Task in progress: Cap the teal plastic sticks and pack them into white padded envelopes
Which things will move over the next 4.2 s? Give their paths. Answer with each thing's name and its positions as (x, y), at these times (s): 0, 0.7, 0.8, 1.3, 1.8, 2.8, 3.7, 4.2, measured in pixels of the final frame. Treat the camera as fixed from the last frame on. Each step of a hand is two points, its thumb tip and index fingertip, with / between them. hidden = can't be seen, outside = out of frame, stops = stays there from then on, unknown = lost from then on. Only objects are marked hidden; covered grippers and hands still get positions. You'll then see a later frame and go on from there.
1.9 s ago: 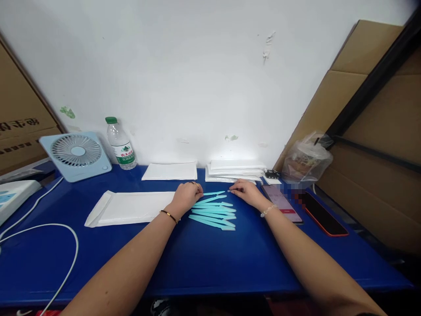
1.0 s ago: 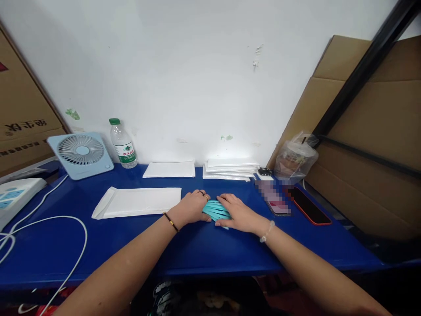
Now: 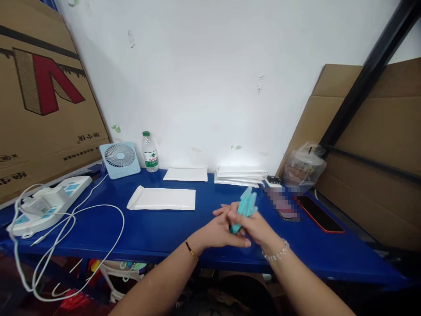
white padded envelope: (162, 198) (189, 179) (200, 177) (215, 194) (219, 189) (200, 180) (196, 164) (186, 170)
bunch of teal plastic sticks: (243, 209) (259, 192) (249, 190) (248, 189) (293, 171) hidden hidden hidden
right hand: (233, 213)/(231, 217) (242, 193)/(240, 191) (234, 194)/(234, 187) (233, 193)/(240, 197) (274, 165)/(270, 174) (213, 167)/(204, 150) (220, 157)/(221, 158) (236, 165)/(230, 160)

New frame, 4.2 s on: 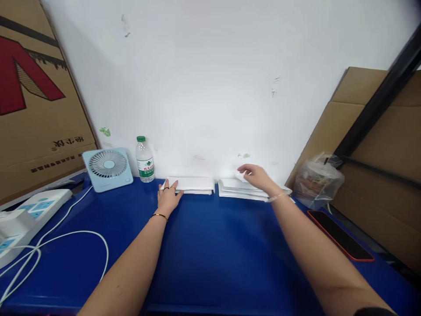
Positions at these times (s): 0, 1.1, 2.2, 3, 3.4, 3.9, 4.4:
white padded envelope: (188, 183) (228, 188) stops
white padded envelope: (249, 183) (217, 200) (219, 167) (177, 196) (187, 202) (192, 198) (165, 191)
bunch of teal plastic sticks: hidden hidden (237, 207) (225, 219) (233, 236) stops
left hand: (182, 192)/(175, 182) (211, 182)/(217, 176) (228, 166)/(222, 156) (153, 185)/(163, 178) (170, 190)/(177, 184) (183, 192)/(186, 181) (154, 188)/(156, 183)
right hand: (246, 178)/(238, 171) (235, 195)/(231, 196) (238, 196)/(240, 206) (236, 201)/(239, 210) (236, 201)/(233, 199) (222, 221)/(220, 216) (237, 214)/(237, 213)

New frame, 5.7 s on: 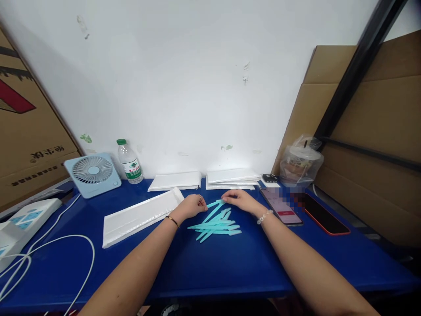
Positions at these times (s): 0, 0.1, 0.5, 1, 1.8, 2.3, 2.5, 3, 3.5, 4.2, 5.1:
teal plastic stick: (214, 204) (215, 202) (207, 198) stops
teal plastic stick: (212, 213) (212, 213) (212, 213) (212, 203) (214, 204) (211, 204) (211, 203) hidden hidden hidden hidden
left hand: (207, 210)/(205, 211) (208, 208)/(205, 209) (205, 204)/(204, 201) (206, 206)/(205, 207) (209, 207)/(207, 209) (206, 206)/(206, 203) (209, 206)/(208, 202) (215, 214)/(211, 217) (212, 213)/(208, 210) (213, 209)/(209, 205) (208, 208)/(207, 203)
right hand: (224, 197)/(223, 199) (223, 201)/(222, 202) (229, 197)/(229, 197) (229, 202)/(232, 202) (231, 201)/(232, 202) (231, 201)/(233, 200) (226, 212)/(225, 210) (226, 211)/(229, 210) (225, 212)/(227, 209) (230, 215)/(232, 211) (229, 227)/(231, 221)

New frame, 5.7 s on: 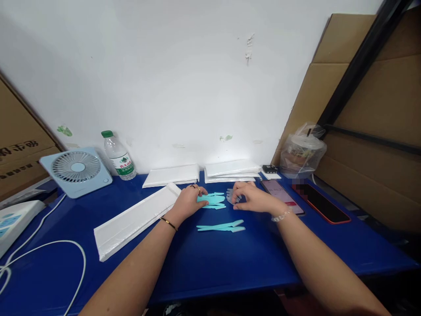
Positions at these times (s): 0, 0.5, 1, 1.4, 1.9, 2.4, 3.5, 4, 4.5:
teal plastic stick: (221, 228) (221, 228) (223, 228) (216, 199) (204, 186) (207, 188) (210, 220) stops
left hand: (208, 202)/(207, 197) (210, 207)/(210, 210) (220, 228)/(217, 221) (209, 202)/(208, 205) (199, 188)/(198, 193) (203, 190)/(202, 195) (206, 208)/(205, 207) (205, 204)/(202, 210) (209, 207)/(205, 213)
right hand: (234, 209)/(234, 205) (232, 206)/(234, 206) (238, 233)/(238, 225) (231, 201)/(232, 201) (234, 187)/(232, 186) (229, 185)/(228, 187) (234, 200)/(232, 201) (231, 204)/(228, 207) (228, 207)/(226, 210)

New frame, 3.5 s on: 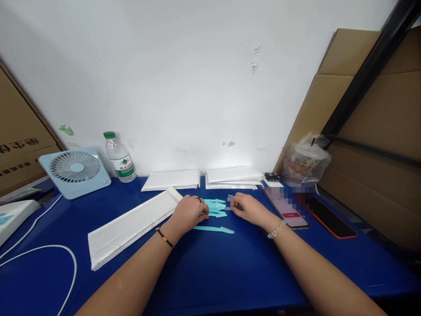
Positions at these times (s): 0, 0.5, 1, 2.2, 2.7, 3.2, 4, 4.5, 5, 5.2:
teal plastic stick: (212, 213) (214, 213) (215, 218) (213, 224) (213, 224) (213, 224) hidden hidden hidden hidden
left hand: (207, 216)/(206, 215) (206, 211)/(202, 217) (210, 215)/(206, 221) (206, 209)/(204, 212) (205, 203)/(204, 208) (206, 199)/(204, 207) (209, 218)/(208, 219) (208, 215)/(206, 218) (214, 221)/(211, 223) (209, 216)/(208, 213)
right hand: (236, 208)/(234, 210) (233, 213)/(230, 215) (230, 216)/(227, 219) (236, 211)/(234, 214) (233, 204)/(231, 206) (235, 201)/(232, 199) (246, 210)/(242, 210) (234, 213)/(234, 216) (231, 218)/(229, 222) (240, 207)/(235, 208)

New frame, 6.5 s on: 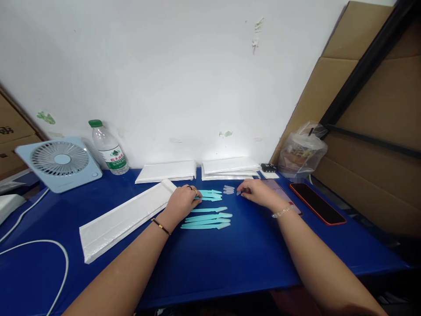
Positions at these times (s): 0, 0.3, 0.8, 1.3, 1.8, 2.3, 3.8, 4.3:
teal plastic stick: (207, 198) (208, 202) (208, 202) (210, 206) (210, 206) (210, 206) hidden hidden
clear plastic cap: hidden (237, 196) (228, 201) (222, 205) (224, 206) (224, 206) hidden hidden
left hand: (200, 200)/(201, 201) (202, 202)/(200, 205) (202, 202)/(201, 204) (206, 206)/(205, 208) (201, 199)/(200, 200) (205, 201)/(203, 202) (204, 195)/(205, 192) (205, 197)/(205, 192)
right hand: (245, 193)/(239, 193) (239, 196)/(240, 198) (232, 201)/(232, 202) (224, 205)/(223, 207) (230, 196)/(229, 197) (222, 203)/(223, 202) (234, 187)/(230, 187) (232, 188)/(233, 191)

